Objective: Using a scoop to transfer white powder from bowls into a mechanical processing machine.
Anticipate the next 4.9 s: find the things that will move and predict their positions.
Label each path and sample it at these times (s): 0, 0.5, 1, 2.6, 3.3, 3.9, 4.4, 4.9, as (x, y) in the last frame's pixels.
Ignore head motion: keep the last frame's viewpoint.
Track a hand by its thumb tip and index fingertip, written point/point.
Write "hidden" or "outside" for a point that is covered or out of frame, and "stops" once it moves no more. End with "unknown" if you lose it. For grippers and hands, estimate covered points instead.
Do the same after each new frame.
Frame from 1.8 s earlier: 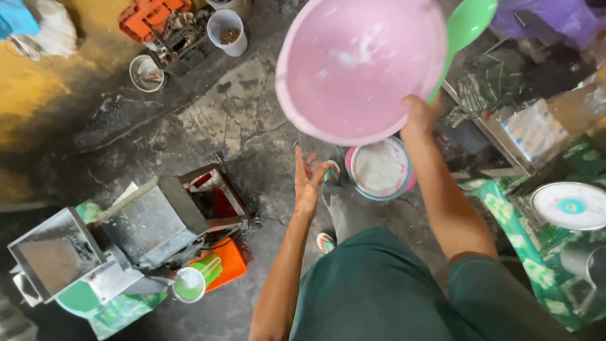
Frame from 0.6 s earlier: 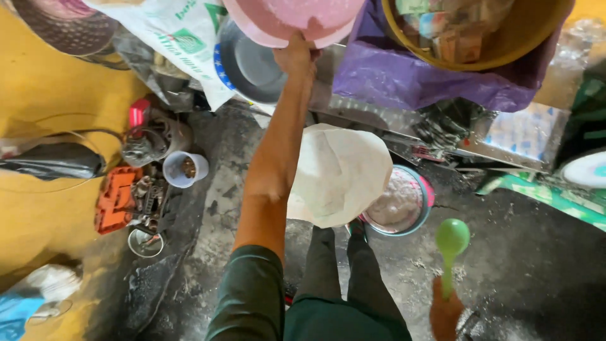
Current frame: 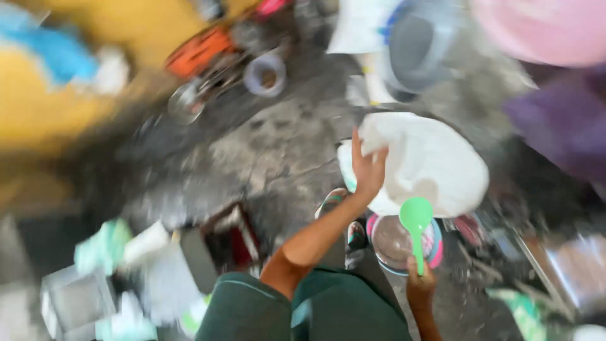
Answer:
green plastic scoop: (417, 224) (274, 301) outside outside outside outside outside outside
left hand: (385, 148)/(354, 132) outside outside outside outside outside outside outside/(220, 335)
right hand: (413, 260)/(410, 261) (303, 311)/(310, 314) outside unknown

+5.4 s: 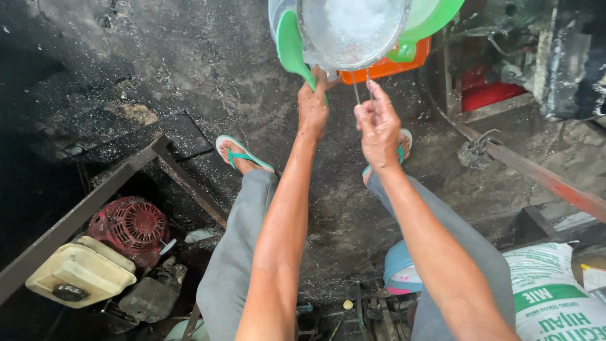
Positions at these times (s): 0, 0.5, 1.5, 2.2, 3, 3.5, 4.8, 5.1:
green plastic scoop: (296, 55) (273, 71) (278, 42) (375, 25) (145, 214) outside hidden hidden
clear plastic measuring jug: (282, 21) (299, 38) (318, 23) (406, 17) outside stops
metal strainer with wire handle: (353, 25) (304, 34) (326, 16) (425, 12) outside stops
green plastic jug: (426, 19) (426, 19) (420, 73) (458, 175) (434, 292) hidden hidden hidden
left hand: (324, 69)/(326, 59) (306, 73)/(319, 64) (318, 58)/(322, 71) (409, 38)/(395, 63) (168, 233)/(185, 209) outside unknown
right hand: (359, 107)/(372, 82) (423, 52)/(435, 46) (428, 128)/(422, 131) (460, 221)/(479, 250) outside unknown

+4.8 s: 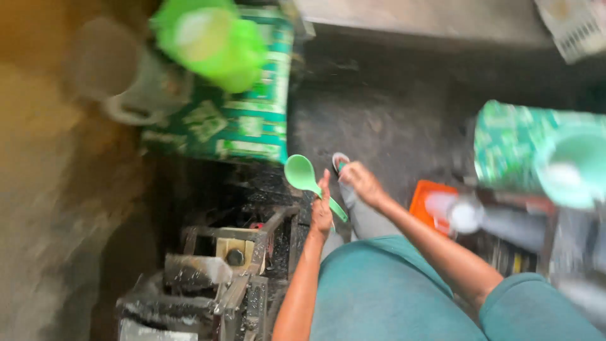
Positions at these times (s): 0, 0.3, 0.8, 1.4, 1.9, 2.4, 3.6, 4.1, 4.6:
green plastic scoop: (308, 181) (387, 203) (476, 236) (477, 222) (461, 225) (460, 226) outside outside outside
left hand: (328, 184)/(329, 171) (405, 222)/(407, 210) (437, 242)/(426, 234) (447, 244)/(449, 248) (445, 242)/(446, 245) (443, 238)/(442, 238) (397, 289)/(384, 279) (415, 295)/(403, 281) (402, 289)/(399, 272)
right hand: (344, 167)/(340, 169) (391, 240)/(386, 239) (477, 263)/(481, 252) (474, 247)/(480, 239) (465, 244)/(464, 238) (466, 247)/(464, 242) outside outside outside

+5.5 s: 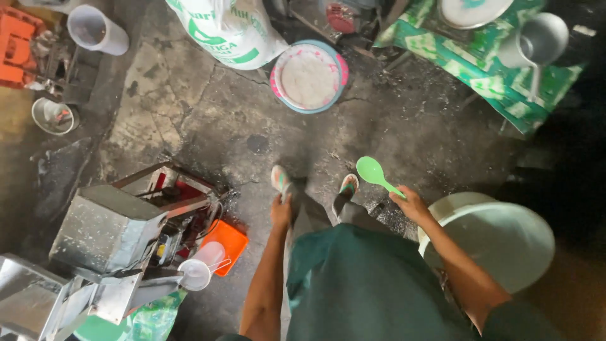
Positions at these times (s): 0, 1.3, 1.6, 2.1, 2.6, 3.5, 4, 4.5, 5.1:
green plastic scoop: (376, 175) (316, 87) (315, 86) (340, 64) (162, 89) outside (50, 251) (59, 251) outside
white and pink bowl of powder: (308, 77) (305, 76) (302, 71) (282, 73) (209, 176) (81, 233) (75, 234) (74, 236) (67, 240)
left hand: (292, 191)/(280, 192) (282, 93)/(277, 93) (282, 88)/(280, 85) (263, 104)/(261, 106) (216, 230)/(216, 227) (135, 247)/(132, 251) (130, 245)/(125, 251) (126, 247)/(122, 254) (119, 252)/(116, 257)
right hand: (389, 197)/(391, 193) (321, 92)/(322, 98) (321, 91)/(323, 96) (344, 81)/(347, 84) (192, 98)/(201, 99) outside (37, 238)/(44, 238) (36, 239)/(43, 236) outside

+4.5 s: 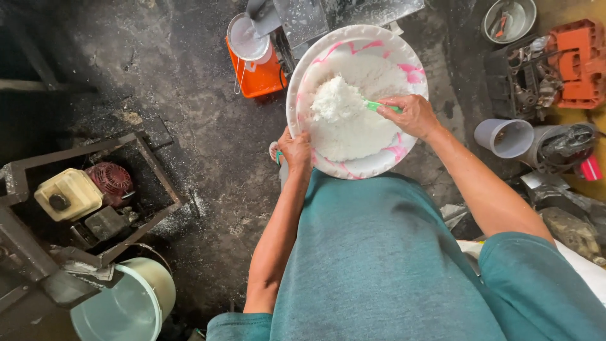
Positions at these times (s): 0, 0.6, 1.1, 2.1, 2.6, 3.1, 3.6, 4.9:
green plastic scoop: (352, 102) (404, 15) outside (371, 111) (386, 96) outside (382, 46) (367, 107)
right hand: (378, 109)/(378, 102) (439, 32)/(435, 24) (449, 22)/(443, 13) (397, 120)/(395, 114) (418, 107)/(415, 99) outside (427, 56)/(405, 51) (378, 113)/(374, 104)

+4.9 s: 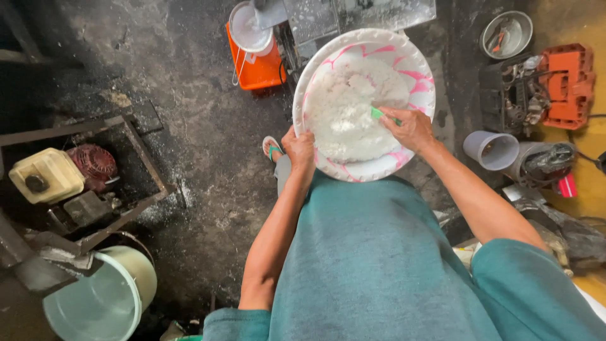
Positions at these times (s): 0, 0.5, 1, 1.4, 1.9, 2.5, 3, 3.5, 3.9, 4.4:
green plastic scoop: (372, 112) (389, 91) outside (413, 84) (380, 136) (385, 133) (413, 83) outside (382, 100) (357, 130)
right hand: (383, 118)/(379, 109) (419, 103)/(415, 92) (440, 1)/outside (450, 101)/(441, 89) (393, 146)/(391, 139) (406, 144)/(404, 134) (445, 99)/(441, 89) (431, 7)/outside (421, 124)/(416, 107) (386, 154)/(377, 140)

